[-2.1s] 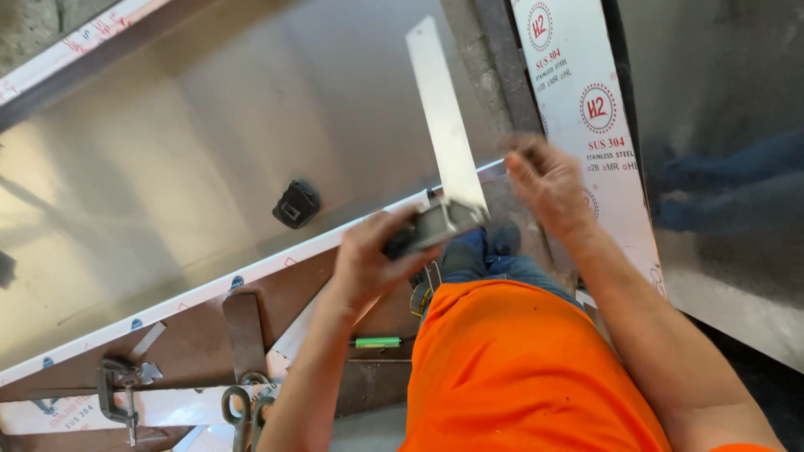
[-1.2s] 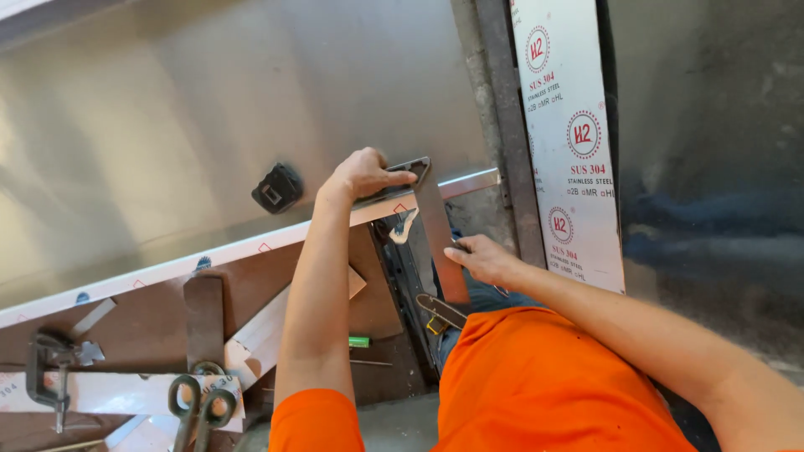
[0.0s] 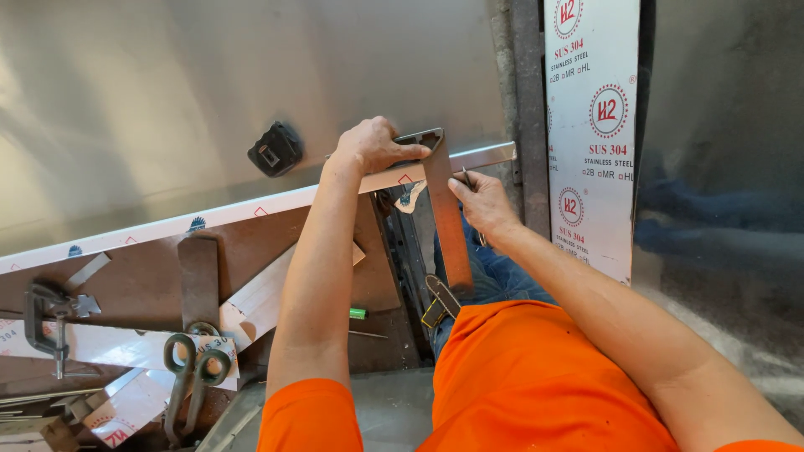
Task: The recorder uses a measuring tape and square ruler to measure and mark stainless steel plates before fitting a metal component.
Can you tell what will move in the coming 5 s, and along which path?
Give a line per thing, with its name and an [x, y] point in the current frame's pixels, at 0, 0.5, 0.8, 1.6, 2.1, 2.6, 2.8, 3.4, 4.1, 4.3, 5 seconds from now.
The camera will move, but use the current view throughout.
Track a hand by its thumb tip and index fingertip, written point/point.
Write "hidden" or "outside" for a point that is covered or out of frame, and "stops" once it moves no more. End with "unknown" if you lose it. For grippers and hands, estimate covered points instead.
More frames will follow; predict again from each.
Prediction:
steel try square with dark handle: [437, 169] [439, 171] [439, 163] [423, 183] [428, 180] [431, 180] stops
thin metal scriber: [467, 180] [463, 169] [482, 220] [523, 208] [491, 211] [498, 203] [482, 194] [468, 190] [474, 188] [475, 189] [465, 183]
left hand: [430, 154]/[394, 157] [432, 157]/[400, 155] [430, 152]/[395, 145] [425, 199]/[397, 186] [428, 191]/[405, 181] [429, 189]/[405, 182] [430, 190]/[407, 179] [430, 192]/[410, 184] [431, 198]/[418, 184] [431, 192]/[414, 185] [428, 191]/[416, 179]
right hand: [450, 179]/[444, 180] [463, 176]/[459, 162] [484, 222]/[482, 226] [519, 207]/[516, 192] [486, 219]/[487, 203] [496, 211]/[495, 198] [481, 200]/[481, 189] [470, 194]/[470, 192] [469, 198]/[464, 180] [474, 200]/[469, 190] [465, 192]/[454, 178]

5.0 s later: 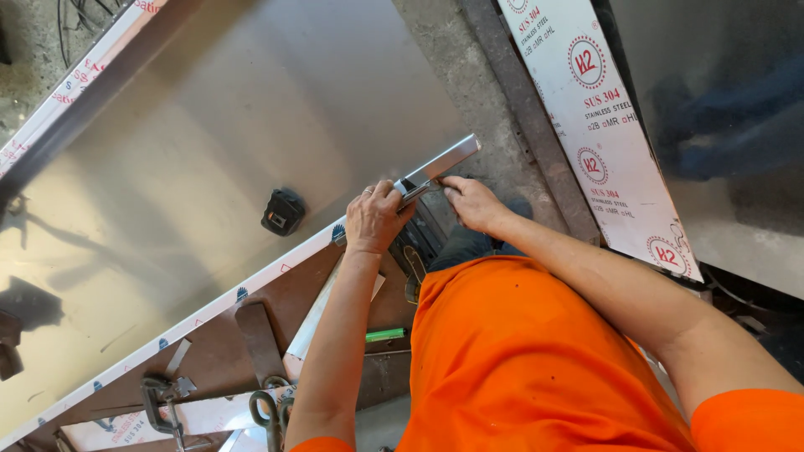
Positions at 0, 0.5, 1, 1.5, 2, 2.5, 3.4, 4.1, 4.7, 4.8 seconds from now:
steel try square with dark handle: [415, 193] [416, 195] [414, 196] [415, 197] [402, 199] [406, 196] [416, 192] [340, 155] [332, 141] [322, 136]
thin metal scriber: [445, 185] [440, 184] [440, 185] [439, 190] [435, 185] [438, 191] [464, 178] [472, 73] outside outside
left hand: [412, 204]/[398, 197] [411, 205]/[396, 201] [410, 209]/[395, 199] [412, 205]/[395, 199] [413, 204]/[392, 203] [413, 204]/[394, 199] [414, 205]/[397, 200] [315, 170]/[342, 181] [323, 161]/[333, 197] [306, 159]/[322, 188]
right hand: [446, 193]/[435, 183] [442, 191]/[433, 183] [439, 190]/[433, 183] [441, 191]/[437, 184] [433, 189]/[429, 184] [434, 187]/[431, 187] [456, 178]/[454, 190] [449, 86]/[453, 44] outside outside

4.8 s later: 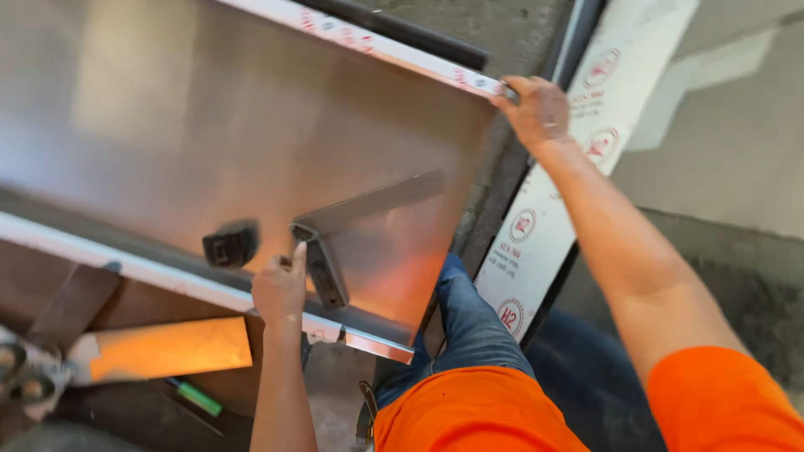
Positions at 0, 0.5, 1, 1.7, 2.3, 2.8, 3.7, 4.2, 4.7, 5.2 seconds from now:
thin metal scriber: [509, 93] [532, 79] [533, 73] [514, 70] [507, 69] [506, 73] [508, 72] [522, 73] [512, 73] [517, 66]
left hand: [304, 244]/[291, 265] [309, 225]/[309, 239] [504, 106]/[505, 111] [498, 92]/[491, 101] [505, 72]/[498, 69] [504, 74]/[498, 68] [516, 76]/[505, 77] [481, 76]/[475, 76] [485, 107]/[481, 107] [485, 115]/[479, 117]
right hand: [495, 100]/[509, 78] [510, 95]/[528, 81] [525, 84]/[528, 81] [513, 78]/[513, 76] [511, 78]/[509, 83] [516, 79]/[515, 87] [508, 83]/[511, 96] [518, 82]/[516, 74] [508, 84]/[514, 83] [510, 74]/[515, 68]

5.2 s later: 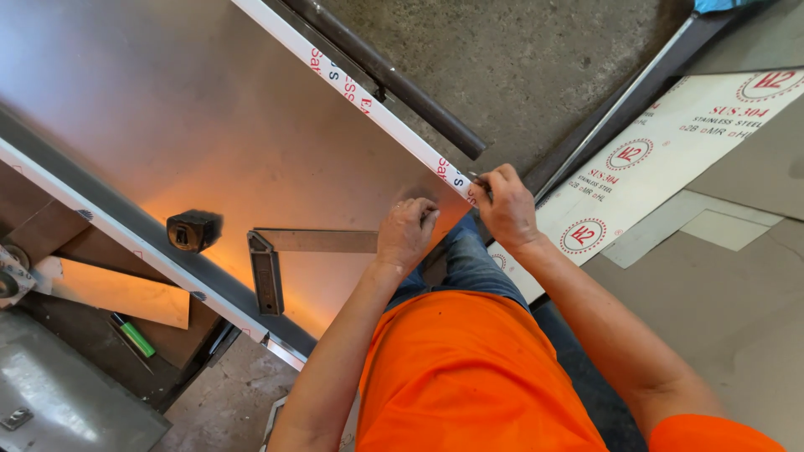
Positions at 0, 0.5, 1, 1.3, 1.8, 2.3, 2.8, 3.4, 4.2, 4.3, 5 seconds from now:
thin metal scriber: [481, 183] [479, 181] [482, 174] [477, 176] [460, 150] [459, 187] [459, 188] [458, 190] [461, 191] [462, 190] [442, 174]
left hand: [437, 214]/[433, 211] [437, 212]/[433, 210] [460, 209]/[446, 206] [473, 192]/[451, 194] [465, 189]/[464, 192] [464, 187]/[461, 201] [462, 199]/[464, 209] [466, 192]/[468, 200] [466, 198]/[451, 203] [466, 198]/[454, 199] [429, 196]/[423, 197]
right hand: [472, 189]/[479, 184] [472, 186]/[482, 181] [474, 186]/[483, 198] [473, 184]/[479, 188] [467, 160]/[459, 155] [461, 183]/[454, 181] [465, 191]/[454, 191] [464, 187]/[456, 183] [472, 185]/[459, 181] [470, 190]/[458, 181] [451, 188]/[428, 181]

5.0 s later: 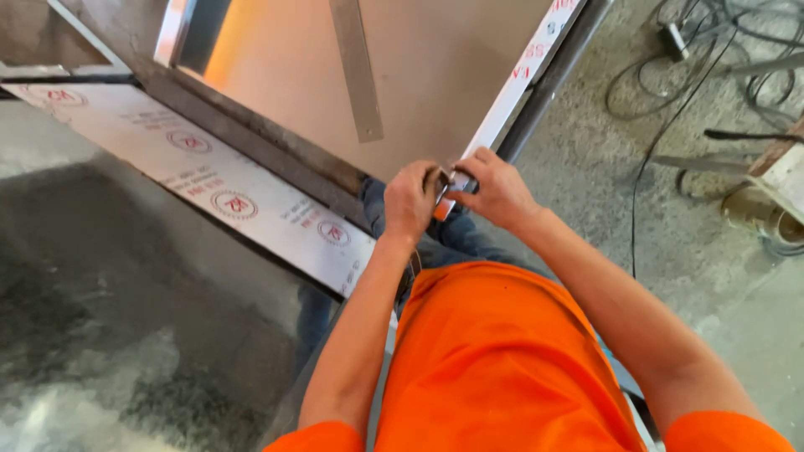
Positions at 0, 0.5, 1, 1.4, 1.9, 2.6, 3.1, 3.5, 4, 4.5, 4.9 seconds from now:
thin metal scriber: [462, 182] [474, 181] [510, 148] [513, 174] [484, 173] [478, 177] [482, 174] [481, 183] [473, 188] [468, 195] [465, 195]
crumpled strip of protective film: [460, 180] [458, 177] [493, 136] [502, 167] [485, 158] [479, 158] [469, 160] [489, 160] [485, 159] [477, 175] [476, 173]
left hand: [436, 174]/[434, 167] [444, 193]/[438, 182] [475, 155]/[474, 149] [459, 186]/[447, 164] [455, 165]/[448, 166] [451, 169]/[445, 169] [455, 167]/[450, 161] [448, 164]/[445, 162] [442, 182]/[441, 181] [442, 182]/[438, 184] [443, 164]/[438, 162]
right hand: [450, 194]/[452, 169] [459, 186]/[460, 180] [495, 150]/[502, 149] [505, 172]/[504, 179] [467, 175]/[480, 176] [465, 178]/[475, 186] [472, 177]/[479, 180] [475, 184]/[471, 197] [461, 199]/[460, 200] [458, 206]/[456, 202] [461, 203]/[466, 211]

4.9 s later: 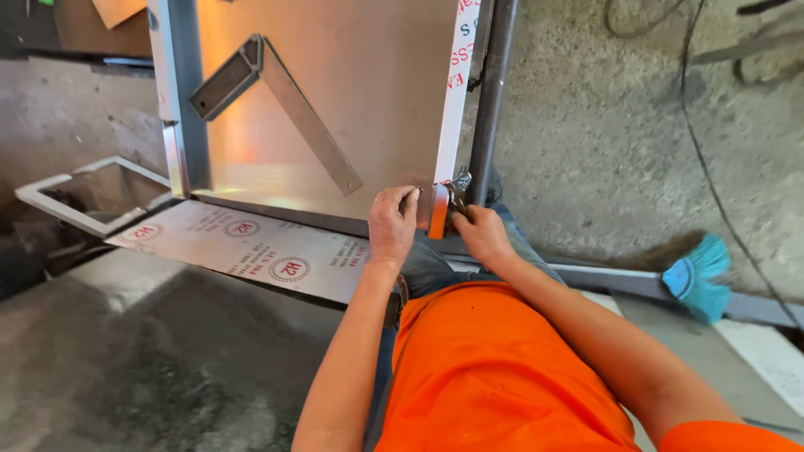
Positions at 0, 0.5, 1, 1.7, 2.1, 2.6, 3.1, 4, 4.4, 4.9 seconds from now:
thin metal scriber: [459, 205] [455, 224] [454, 223] [460, 212] [453, 209] [483, 235] [466, 181] [491, 186] [489, 190] [495, 208]
crumpled strip of protective film: [461, 181] [465, 180] [458, 206] [465, 199] [456, 194] [464, 180] [462, 162] [485, 171] stops
torn black scrap of protective film: hidden hidden hidden hidden hidden [457, 164] [449, 124] [429, 128] stops
left hand: [414, 194]/[410, 193] [457, 183]/[457, 177] [453, 197]/[455, 189] [461, 205]/[474, 195] [460, 172]/[457, 172] [455, 194]/[457, 178] [456, 144]/[450, 140] [431, 176]/[425, 161] [433, 182]/[429, 181] [434, 155]/[431, 151]
right hand: [456, 214]/[465, 219] [448, 227]/[451, 229] [444, 217]/[440, 218] [447, 209]/[443, 205] [441, 200]/[439, 194] [468, 226]/[465, 235] [457, 181]/[461, 175] [478, 176]/[471, 191] [475, 184]/[472, 188] [480, 206]/[476, 211]

